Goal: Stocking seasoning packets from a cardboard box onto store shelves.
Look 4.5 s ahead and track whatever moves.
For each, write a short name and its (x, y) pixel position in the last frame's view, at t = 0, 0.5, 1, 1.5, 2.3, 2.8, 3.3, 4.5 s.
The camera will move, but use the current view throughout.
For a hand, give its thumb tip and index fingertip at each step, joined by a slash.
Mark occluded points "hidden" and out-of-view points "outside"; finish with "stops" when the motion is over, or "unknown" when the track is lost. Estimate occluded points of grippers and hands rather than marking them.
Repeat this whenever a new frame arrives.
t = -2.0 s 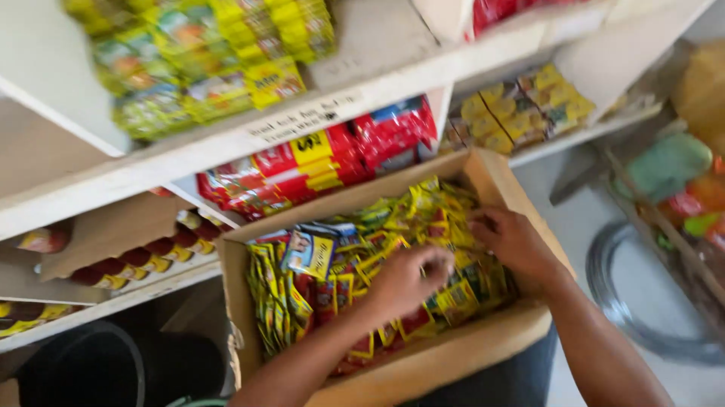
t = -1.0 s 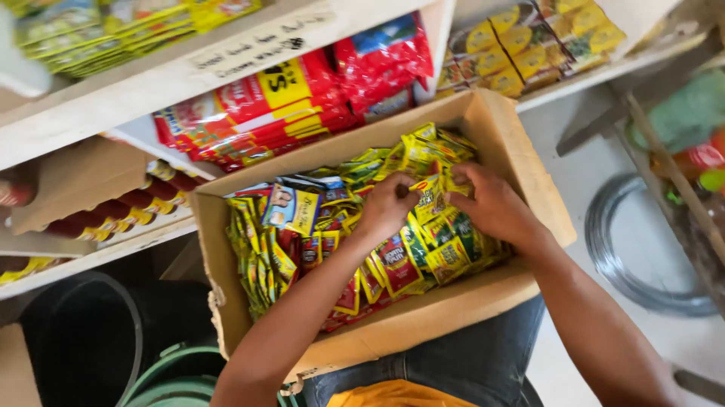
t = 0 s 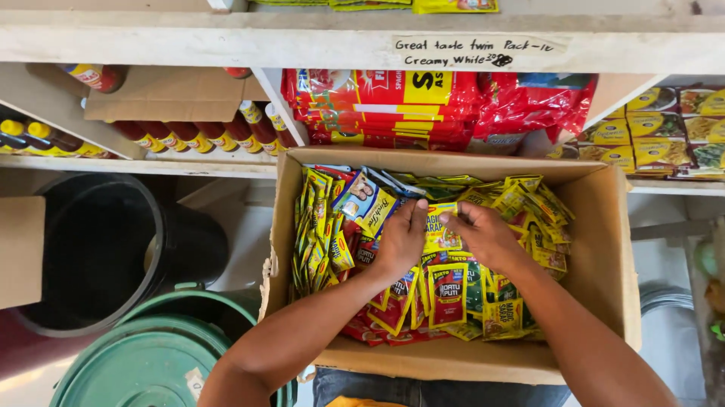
yellow Magic Sarap seasoning packet: (439, 227) (438, 213) (445, 193) (513, 107) outside outside outside outside
left hand: (425, 204)/(424, 216) (426, 201)/(424, 214) (430, 206)/(427, 197) (481, 138)/(488, 114) (518, 21)/(511, 6) (507, 7)/outside outside outside
right hand: (442, 219)/(442, 224) (450, 212)/(449, 217) (466, 195)/(463, 188) (545, 113)/(541, 101) outside outside outside outside

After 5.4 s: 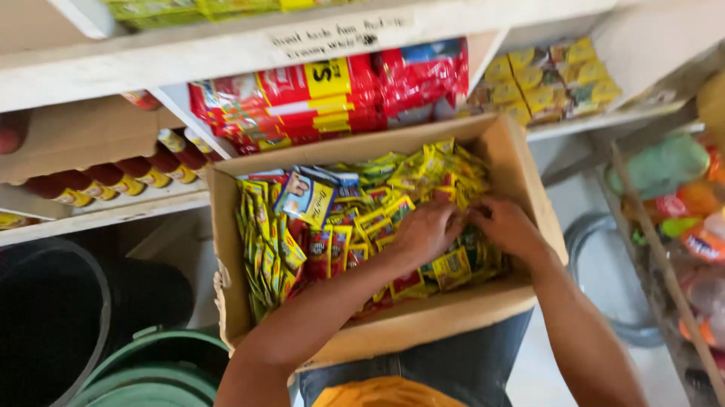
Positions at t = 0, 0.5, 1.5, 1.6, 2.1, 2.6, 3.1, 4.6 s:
yellow Magic Sarap seasoning packet: (451, 267) (455, 266) (412, 214) (409, 213) (399, 205) (396, 198) (393, 182) outside
left hand: (461, 219)/(453, 213) (450, 259)/(446, 245) (411, 226)/(415, 216) (411, 227)/(414, 216) (405, 219)/(409, 210) (396, 209)/(403, 205) (387, 191)/(390, 190) (336, 13)/outside
right hand: (472, 211)/(473, 204) (462, 253)/(455, 246) (420, 220)/(423, 212) (416, 215)/(421, 211) (409, 210)/(407, 209) (413, 203)/(411, 205) (415, 184)/(412, 184) outside

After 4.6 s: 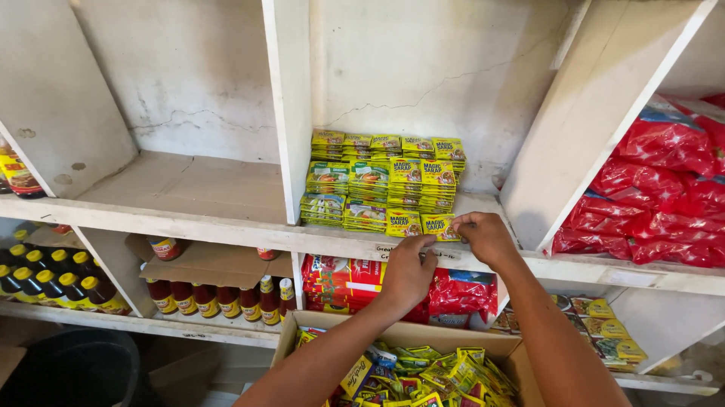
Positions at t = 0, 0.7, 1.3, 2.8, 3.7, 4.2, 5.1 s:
left hand: (432, 251)/(433, 238) (424, 244)/(418, 225) (425, 247)/(417, 224) outside outside outside outside
right hand: (456, 227)/(454, 227) (438, 229)/(449, 226) (443, 228)/(444, 224) outside outside outside outside

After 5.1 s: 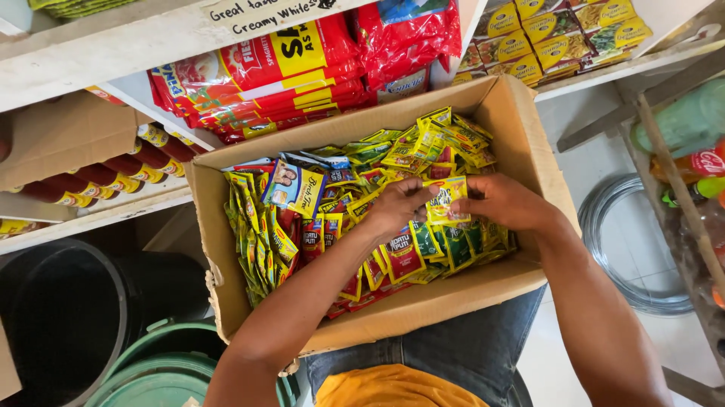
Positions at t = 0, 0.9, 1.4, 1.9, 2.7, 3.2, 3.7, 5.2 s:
yellow Magic Sarap seasoning packet: (446, 200) (381, 171) (362, 163) (361, 126) outside outside outside hidden
left hand: (437, 189)/(434, 198) (376, 190)/(377, 180) (345, 182)/(345, 172) (334, 155)/(332, 144) outside outside outside (449, 208)/(441, 191)
right hand: (454, 208)/(449, 203) (390, 168)/(392, 163) (377, 163)/(375, 156) (383, 125)/(381, 117) outside outside outside (462, 195)/(466, 187)

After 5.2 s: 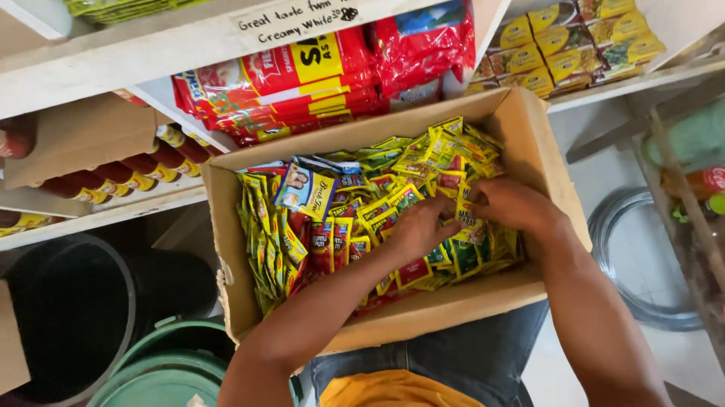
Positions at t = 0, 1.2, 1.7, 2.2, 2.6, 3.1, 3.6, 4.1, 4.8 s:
yellow Magic Sarap seasoning packet: (464, 208) (451, 201) (444, 197) (380, 183) (374, 177) (369, 155) (360, 24) outside outside
left hand: (459, 227)/(452, 209) (452, 219)/(441, 221) (431, 205)/(429, 209) (371, 199)/(369, 205) (360, 193)/(355, 186) (351, 179)/(349, 174) (340, 97)/(320, 55) outside outside
right hand: (472, 213)/(477, 204) (465, 210)/(476, 217) (460, 194)/(464, 203) (391, 176)/(400, 179) (389, 176)/(388, 169) (393, 154)/(391, 134) (404, 17)/(397, 7) outside outside

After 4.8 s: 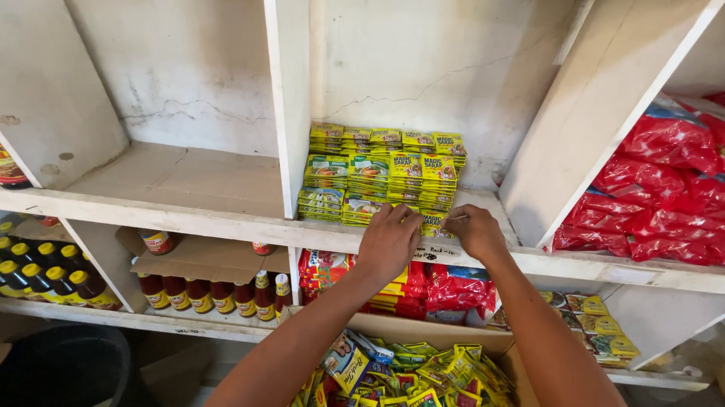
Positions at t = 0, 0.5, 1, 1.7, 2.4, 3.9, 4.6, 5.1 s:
yellow Magic Sarap seasoning packet: hidden hidden hidden outside outside (452, 389) (424, 317) (443, 222)
left hand: (417, 231)/(419, 221) (417, 235)/(419, 225) (453, 331)/(457, 319) outside outside (445, 397)/(449, 403) (413, 336)/(410, 326) (427, 243)/(428, 240)
right hand: (447, 225)/(452, 220) (443, 225)/(447, 218) (474, 318)/(469, 311) outside outside (469, 398)/(471, 387) (445, 324)/(442, 318) (463, 227)/(461, 223)

